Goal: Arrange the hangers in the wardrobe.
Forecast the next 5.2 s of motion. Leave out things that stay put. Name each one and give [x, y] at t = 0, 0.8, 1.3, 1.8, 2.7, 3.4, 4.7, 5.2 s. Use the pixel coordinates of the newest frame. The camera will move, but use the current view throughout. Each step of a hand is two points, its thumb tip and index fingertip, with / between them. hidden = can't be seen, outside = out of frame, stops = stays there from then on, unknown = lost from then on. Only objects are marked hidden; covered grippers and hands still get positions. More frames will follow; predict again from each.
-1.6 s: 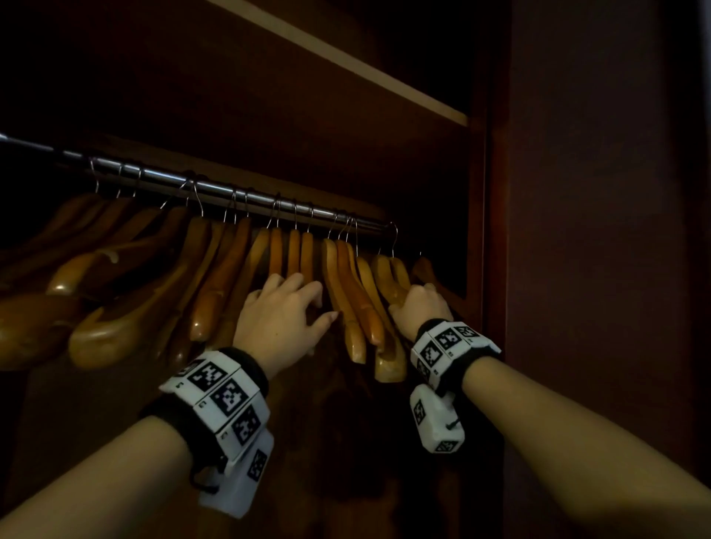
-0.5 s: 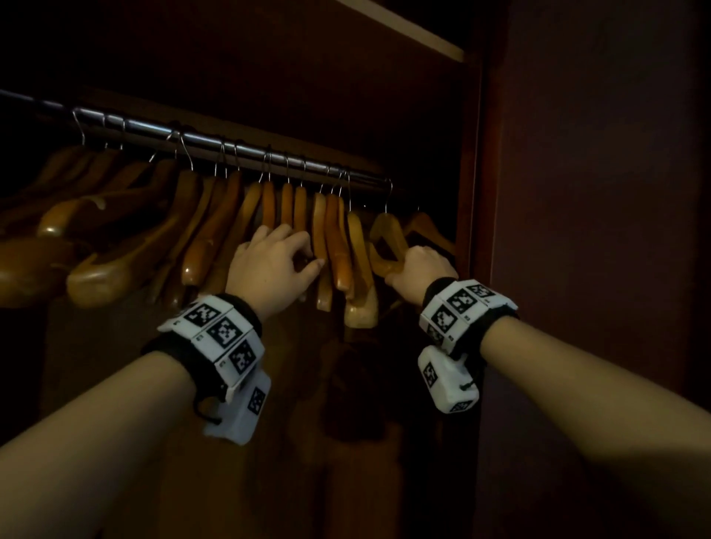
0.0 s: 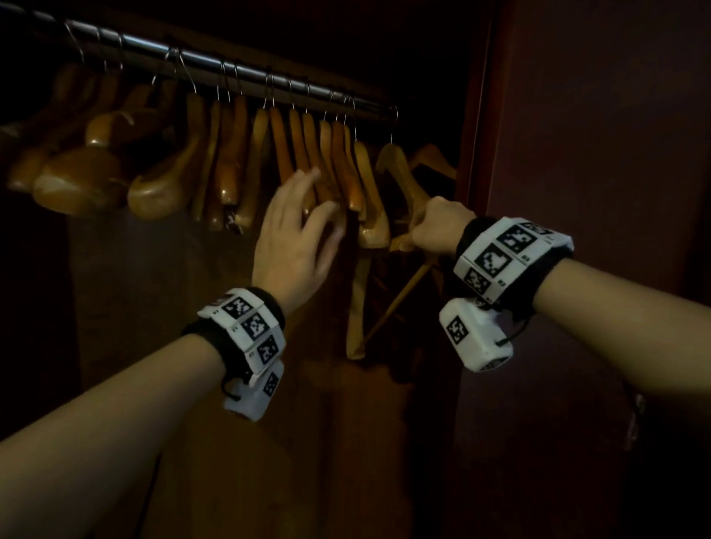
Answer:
pale wooden hanger with crossbar: [375, 267] [337, 369] [295, 414] [267, 408] [338, 334] [418, 320] [405, 282] [421, 295]
pale wide-shouldered wooden hanger: [371, 194] [371, 194] [371, 194] [371, 194] [371, 194] [382, 199] [353, 191] [353, 191]
left hand: [339, 231]/[332, 206] [345, 312]/[352, 320] [223, 304]/[238, 333] [148, 344]/[153, 354] [340, 325]/[355, 338] [403, 236]/[363, 250] [351, 226]/[341, 234] [348, 225]/[332, 231]
right hand: [397, 242]/[413, 243] [383, 261]/[394, 285] [314, 407]/[342, 398] [282, 441]/[305, 430] [350, 384]/[360, 358] [427, 352]/[437, 348] [400, 292]/[413, 288] [418, 310]/[419, 302]

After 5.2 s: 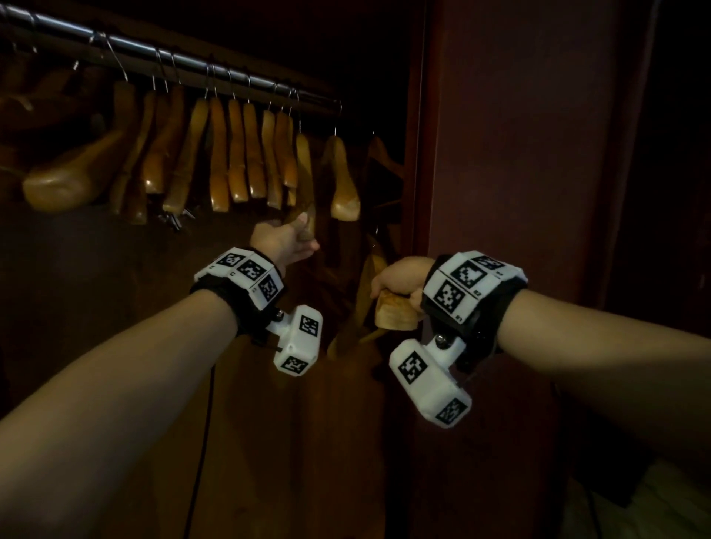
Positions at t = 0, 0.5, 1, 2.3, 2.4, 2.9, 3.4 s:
pale wooden hanger with crossbar: [378, 278] [339, 268] [338, 175] [337, 166] [335, 158] [335, 185] [335, 185]
slim orange-brown wooden hanger: [382, 157] [382, 157] [382, 157] [382, 157] [382, 157] [382, 157] [365, 149]
left hand: [305, 216]/[288, 223] [298, 215]/[285, 224] [295, 217]/[295, 221] [342, 203]/[333, 221] [348, 152]/[340, 172] [331, 171]/[314, 165] [314, 184]/[301, 181]
right hand: [377, 290]/[377, 283] [326, 266]/[332, 255] [329, 192]/[335, 189] [334, 188]/[341, 185] [330, 192]/[337, 186] [355, 171]/[351, 178] [351, 159]/[361, 170]

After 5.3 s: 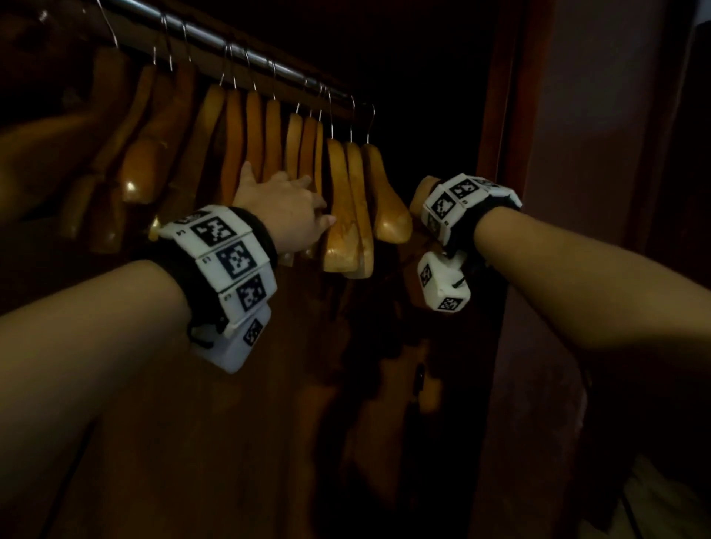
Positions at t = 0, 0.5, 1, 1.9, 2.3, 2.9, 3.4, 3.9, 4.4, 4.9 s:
slim orange-brown wooden hanger: hidden hidden [370, 344] outside outside outside [287, 429] [416, 374] [500, 358] [475, 335]

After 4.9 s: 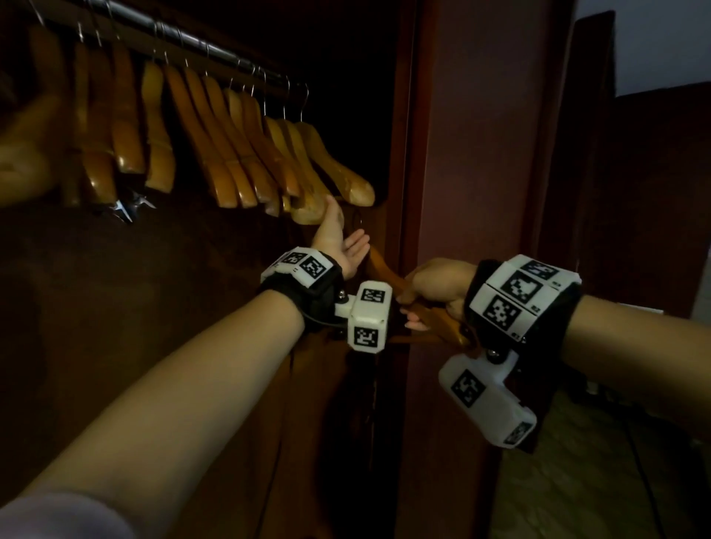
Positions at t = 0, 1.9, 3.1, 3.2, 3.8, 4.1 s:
pale wooden hanger with crossbar: [304, 165] [294, 167] [313, 150] stops
slim orange-brown wooden hanger: [391, 280] [333, 127] [342, 152] stops
pale wide-shouldered wooden hanger: [297, 176] [263, 172] [309, 158] stops
left hand: [338, 194]/[349, 220] [291, 184]/[304, 193] [256, 225]/[262, 225] [244, 204]/[250, 208] [121, 98]/[127, 111] outside
right hand: [402, 306]/[397, 306] [335, 150]/[333, 139] [304, 193]/[293, 173] [304, 193]/[290, 164] [310, 191]/[298, 169] [277, 120]/[273, 115]

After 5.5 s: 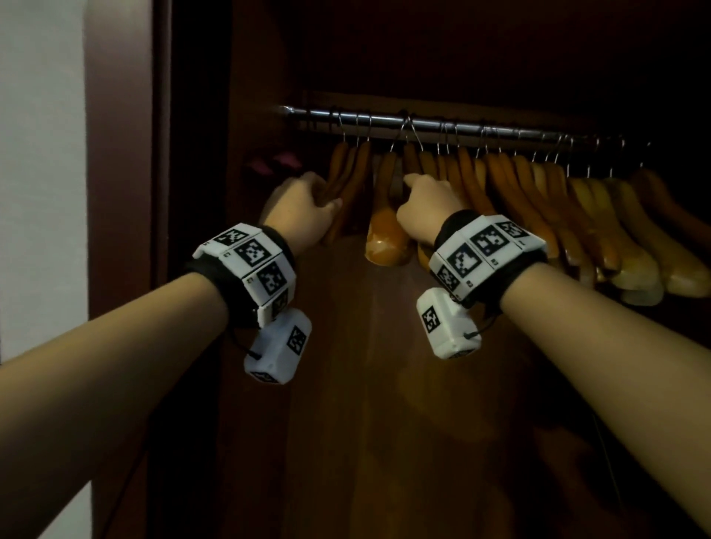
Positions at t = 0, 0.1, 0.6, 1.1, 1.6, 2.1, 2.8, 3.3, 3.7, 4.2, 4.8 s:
wide-shouldered honey wooden hanger: [414, 183] [419, 181] [431, 180] [433, 183] [434, 182] [433, 181] [440, 179] stops
left hand: [339, 195]/[325, 180] [346, 202]/[334, 181] [345, 195]/[354, 176] [349, 189]/[364, 173] [375, 189]/[359, 213] [382, 206]/[355, 207] [397, 196]/[371, 215] [353, 203]/[331, 192] [322, 200]/[321, 206] [332, 197]/[331, 199] [322, 197]/[323, 203]
right hand: [408, 204]/[405, 180] [416, 208]/[411, 182] [428, 211]/[418, 184] [433, 212]/[424, 189] [432, 213]/[422, 190] [434, 213]/[424, 189] [449, 208]/[436, 184] stops

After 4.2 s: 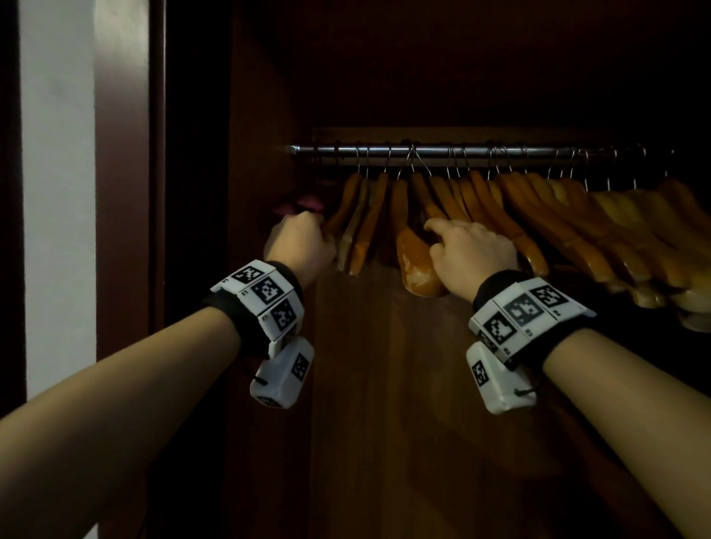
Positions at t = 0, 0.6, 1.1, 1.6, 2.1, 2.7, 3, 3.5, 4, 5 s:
wide-shouldered honey wooden hanger: [431, 208] [432, 208] [431, 208] [432, 209] [439, 203] [440, 210] [434, 211] [441, 204] [446, 206] [500, 253]
thick worn wooden suit hanger: [411, 248] [411, 248] [411, 248] [413, 245] [406, 235] [393, 235] [390, 230] [393, 228] [385, 226] hidden
left hand: [329, 230]/[329, 231] [320, 231]/[321, 236] [326, 232]/[313, 232] [406, 212]/[412, 206] [438, 241]/[416, 240] [418, 223]/[393, 224] [407, 241]/[404, 235] [409, 243]/[404, 242] [396, 241]/[394, 231] [475, 161]/[420, 141]
right hand: [438, 237]/[427, 214] [439, 236]/[427, 214] [436, 237]/[425, 216] [432, 240]/[423, 214] [459, 226]/[445, 203] [454, 235]/[443, 204] [440, 229]/[440, 202] [446, 205]/[450, 203] [464, 200]/[462, 205] [538, 330]/[545, 284]

